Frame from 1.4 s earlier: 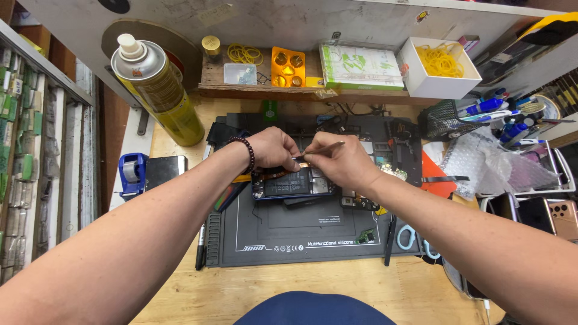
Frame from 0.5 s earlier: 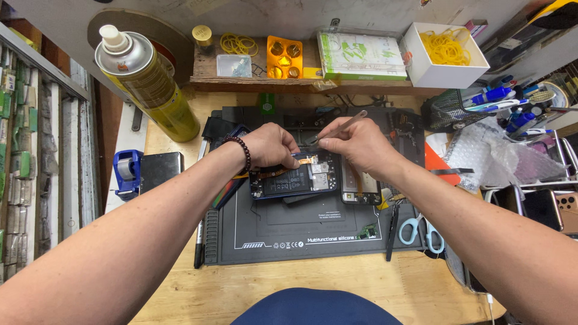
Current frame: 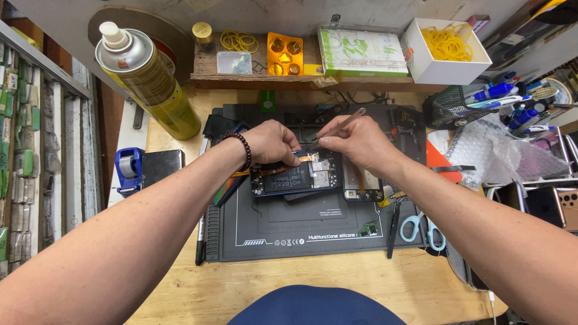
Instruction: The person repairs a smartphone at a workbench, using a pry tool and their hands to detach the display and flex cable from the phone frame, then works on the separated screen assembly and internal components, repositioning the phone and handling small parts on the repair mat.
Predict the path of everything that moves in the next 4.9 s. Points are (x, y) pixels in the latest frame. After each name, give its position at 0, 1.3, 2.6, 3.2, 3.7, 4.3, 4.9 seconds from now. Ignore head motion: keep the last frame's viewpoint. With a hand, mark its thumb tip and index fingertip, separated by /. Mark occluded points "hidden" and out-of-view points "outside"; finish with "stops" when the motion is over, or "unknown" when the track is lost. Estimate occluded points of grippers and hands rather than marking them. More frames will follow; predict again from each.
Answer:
opened blue smartphone frame with battery and flex cable: (294, 175) (302, 171) (303, 168) (301, 166) (292, 161) stops
flat metal pry tool: (339, 126) (349, 119) (354, 141) (323, 144) (307, 129) (306, 120) (337, 110)
left hand: (298, 165)/(297, 158) (307, 161)/(307, 155) (308, 156)/(308, 151) (305, 154)/(304, 148) (296, 152)/(296, 146) stops
right hand: (322, 141)/(322, 139) (335, 135)/(332, 132) (336, 146)/(335, 140) (321, 146)/(321, 140) (302, 138)/(302, 134) (300, 132)/(299, 127) (320, 125)/(319, 123)

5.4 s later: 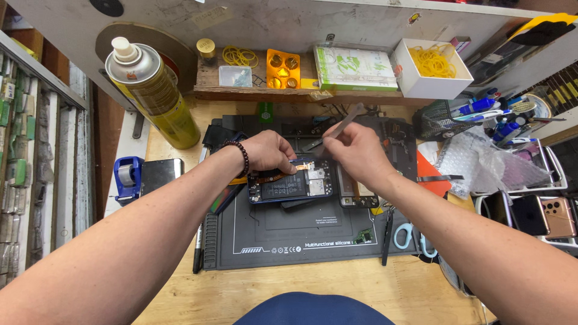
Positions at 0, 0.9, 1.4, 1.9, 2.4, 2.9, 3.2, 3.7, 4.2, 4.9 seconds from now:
flat metal pry tool: (342, 125) (439, 199) stops
black tweezers: (387, 237) (387, 237) (407, 200) (333, 163) (326, 166) (326, 165) (329, 165) (312, 161) stops
right hand: (326, 141)/(325, 139) (440, 229)/(449, 230) (418, 212)/(426, 212) (341, 170)/(337, 169) (335, 170)/(333, 172) (336, 171)/(334, 170) (340, 171)/(339, 169) (325, 165)/(322, 161) (326, 162)/(323, 159) (323, 164)/(320, 155)

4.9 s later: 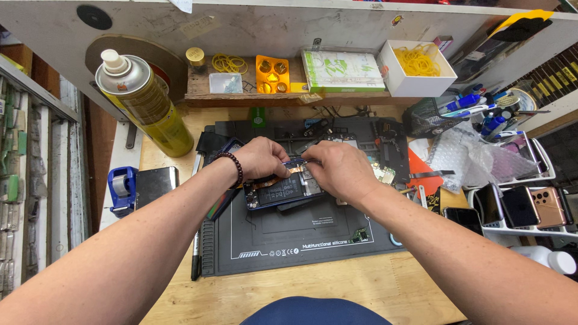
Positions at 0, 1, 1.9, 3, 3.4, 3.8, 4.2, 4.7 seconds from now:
opened blue smartphone frame with battery and flex cable: (286, 186) (288, 177) (300, 173) (299, 175) (301, 180) (302, 184) (302, 176) (302, 176)
left hand: (288, 176)/(289, 170) (290, 163)/(289, 159) (289, 172)/(292, 164) (292, 173)/(294, 166) (297, 171)/(295, 168) (295, 166)/(296, 166) (299, 170)/(296, 166) (297, 173)/(297, 167)
right hand: (310, 166)/(307, 158) (305, 149)/(304, 145) (290, 172)/(289, 168) (293, 170)/(291, 167) (286, 175)/(300, 165) (285, 176)/(295, 162) (294, 167)/(295, 170) (292, 167)/(292, 173)

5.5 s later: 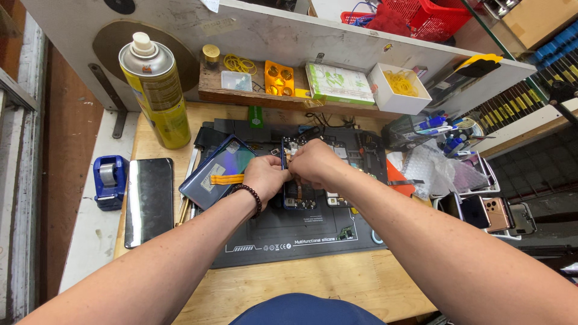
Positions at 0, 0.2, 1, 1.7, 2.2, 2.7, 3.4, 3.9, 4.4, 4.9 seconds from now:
right hand: (293, 173)/(294, 175) (289, 174)/(296, 172) (294, 165)/(298, 163) (290, 158)/(297, 163) (288, 160)/(292, 159) (290, 161)/(293, 165) (288, 158)/(291, 166) (288, 162)/(294, 165) (286, 158)/(291, 163) (290, 162)/(295, 165)

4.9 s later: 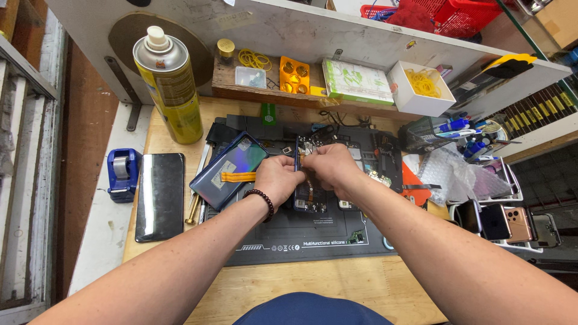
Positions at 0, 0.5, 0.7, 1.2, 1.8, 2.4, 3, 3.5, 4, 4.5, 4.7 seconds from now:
opened blue smartphone frame with battery and flex cable: (310, 178) (309, 179) (309, 180) (309, 180) (314, 180) (330, 186) stops
black tweezers: (309, 152) (309, 153) (308, 154) (313, 153) (344, 141) (365, 148) (361, 148) (370, 143) (365, 139) stops
tiny phone component: hidden hidden hidden hidden (324, 149) (342, 158) stops
left hand: (304, 177)/(301, 168) (304, 177)/(302, 167) (303, 176)/(301, 168) (302, 176)/(302, 169) (302, 173)/(284, 156) (335, 152)/(330, 144) (333, 150)/(328, 145) (337, 150)/(326, 137) (339, 152)/(336, 139) (338, 152)/(331, 140) (337, 151)/(330, 139)
right hand: (302, 162)/(307, 166) (300, 165)/(308, 162) (301, 162)/(310, 158) (309, 158)/(313, 158) (332, 152)/(340, 161) (352, 160)/(350, 159) (348, 160)/(349, 157) (352, 151)/(355, 143) (349, 152)/(348, 142) (349, 155)/(350, 132) (347, 155)/(351, 129)

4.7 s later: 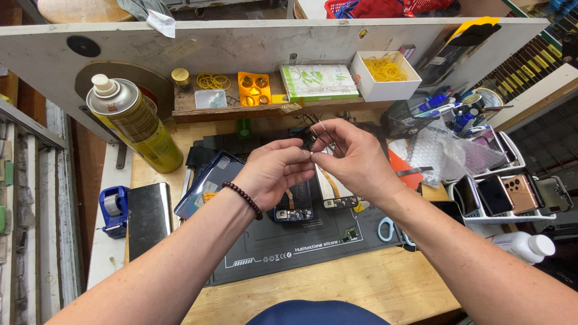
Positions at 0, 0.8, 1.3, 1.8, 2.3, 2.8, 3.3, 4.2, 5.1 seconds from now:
black tweezers: (327, 137) (330, 138) (327, 142) (328, 158) (348, 156) (329, 158) (326, 157) (322, 155) (318, 155)
left hand: (305, 152)/(302, 141) (306, 153)/(296, 136) (308, 160)/(293, 139) (315, 171)/(307, 157) (308, 170)/(302, 156) (308, 149)/(310, 138) (309, 152)/(311, 141) stops
right hand: (313, 155)/(312, 128) (315, 153)/(315, 138) (314, 157)/(314, 142) (323, 168)/(323, 146) (337, 164)/(345, 144) (324, 164)/(335, 153) (320, 164)/(332, 152) (316, 164)/(330, 151) (315, 165)/(329, 150)

